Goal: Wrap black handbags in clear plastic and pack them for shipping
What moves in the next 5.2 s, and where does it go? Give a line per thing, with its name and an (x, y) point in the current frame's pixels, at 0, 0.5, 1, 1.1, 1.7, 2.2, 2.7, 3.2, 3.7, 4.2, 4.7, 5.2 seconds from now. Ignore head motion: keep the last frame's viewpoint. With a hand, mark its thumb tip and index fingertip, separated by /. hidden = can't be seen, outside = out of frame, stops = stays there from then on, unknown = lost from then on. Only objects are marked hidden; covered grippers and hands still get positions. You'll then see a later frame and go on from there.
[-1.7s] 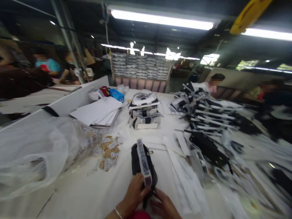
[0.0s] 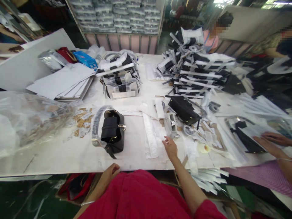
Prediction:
crumpled translucent plastic wrap: (192, 150) (192, 150) (192, 150) (192, 150) (192, 150) (190, 147) (188, 140) (194, 143) (190, 113) (179, 125) stops
yellowish tape roll: (205, 148) (205, 148) (202, 144) (203, 143) (207, 147) (205, 148) stops
right hand: (165, 142)/(164, 139) (176, 143)/(174, 143) (198, 144)/(205, 144) (198, 142)/(205, 142) (204, 147)/(204, 146) (184, 150)/(196, 148) (187, 148)/(189, 145) (193, 152)/(192, 150) (185, 122)/(186, 120) (186, 129)/(190, 122) (167, 151)/(169, 154) (168, 147)/(167, 148)

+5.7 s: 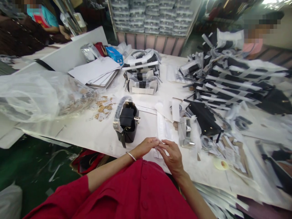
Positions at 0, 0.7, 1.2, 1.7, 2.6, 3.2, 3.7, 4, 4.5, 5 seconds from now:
black handbag with plastic-wrapped handle: (127, 121) (127, 121) (126, 122) (118, 121) (119, 123) (126, 121) (124, 120) stops
small clear plastic sleeve: (159, 148) (122, 149) (104, 152) (97, 157) (101, 155) (116, 145) (118, 140) (113, 148) (114, 148) (116, 142)
left hand: (160, 142)/(162, 146) (125, 152)/(124, 148) (103, 151)/(103, 153) (95, 159)/(96, 158) (100, 158)/(103, 157) (114, 139)/(116, 141) (116, 133)/(118, 134) (115, 135)/(115, 138) (116, 137)/(116, 139) (117, 143)/(121, 138)
right hand: (162, 148)/(160, 145) (121, 144)/(126, 148) (118, 145)/(124, 146) (106, 145)/(115, 144) (105, 148)/(114, 149) (119, 143)/(123, 143) (120, 138)/(124, 140) (116, 135)/(120, 137) (116, 135)/(120, 138) (113, 135)/(118, 138)

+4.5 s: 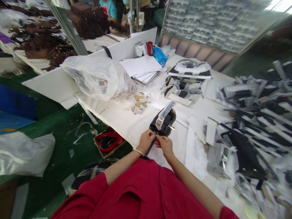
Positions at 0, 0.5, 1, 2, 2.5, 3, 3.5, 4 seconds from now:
black handbag with plastic-wrapped handle: (163, 122) (162, 122) (163, 122) (168, 124) (169, 124) (167, 124) (163, 123) (162, 123)
small clear plastic sleeve: (151, 145) (155, 140) (152, 146) (158, 141) (159, 142) (158, 140) stops
left hand: (154, 135)/(153, 137) (154, 142)/(158, 138) (155, 133)/(155, 140) (163, 138)/(158, 141) (164, 139)/(159, 142) (162, 139)/(159, 143) (157, 141)/(157, 145) (155, 137)/(156, 144)
right hand: (156, 134)/(157, 138) (157, 134)/(157, 138) (157, 134)/(159, 138) (231, 165)/(229, 169) (236, 179)/(234, 183) unknown

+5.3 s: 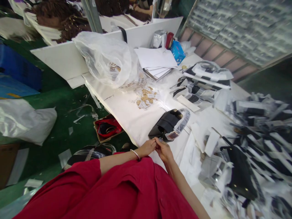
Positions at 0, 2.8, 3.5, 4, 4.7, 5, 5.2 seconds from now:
small clear plastic sleeve: hidden hidden (187, 181) (185, 182) (195, 181) (196, 170) (181, 161)
left hand: (157, 143)/(157, 147) (158, 139)/(154, 135) (161, 138)/(154, 135) (160, 141)/(152, 137) (153, 152)/(150, 149) (168, 159)/(167, 157) (180, 160)/(177, 153)

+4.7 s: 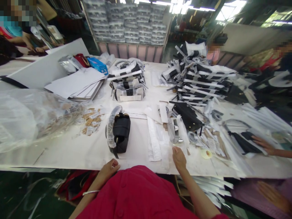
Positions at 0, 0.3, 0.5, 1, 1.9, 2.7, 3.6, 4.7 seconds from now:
black handbag with plastic-wrapped handle: (120, 133) (120, 133) (120, 133) (120, 133) (111, 133) (110, 133) (111, 134) (112, 132)
small clear plastic sleeve: (168, 152) (155, 146) (135, 153) (107, 171) (93, 169) (93, 166) (100, 167) (84, 174)
left hand: (120, 165)/(117, 166) (126, 162)/(127, 160) (130, 155)/(129, 150) (109, 161)/(108, 164) (91, 166)/(92, 168) (89, 153)/(86, 155) (100, 168)/(100, 168) (80, 170)/(88, 171)
right hand: (174, 148)/(172, 148) (158, 145)/(158, 146) (137, 149)/(139, 151) (109, 164)/(114, 166) (100, 163)/(106, 161) (94, 166)/(100, 163) (97, 165)/(104, 167) (102, 154)/(109, 155)

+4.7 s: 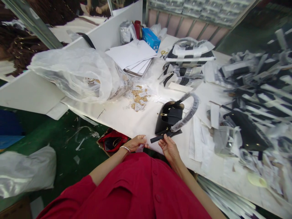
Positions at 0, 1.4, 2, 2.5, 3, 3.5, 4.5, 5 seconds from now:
small clear plastic sleeve: (147, 145) (149, 145) (149, 146) (150, 147) (152, 148) (157, 148) (152, 153) (150, 151)
left hand: (146, 141)/(147, 143) (148, 142)/(145, 143) (148, 144)/(144, 144) (149, 146)/(145, 146) (151, 147)/(149, 147) (154, 148)/(153, 150) (159, 148)/(153, 151) (154, 148)/(152, 149)
right hand: (164, 135)/(166, 138) (165, 136)/(168, 139) (165, 136)/(168, 139) (166, 138)/(167, 140) (166, 139)/(168, 141) (166, 140)/(168, 142) (160, 148)/(159, 147) (167, 141)/(168, 142)

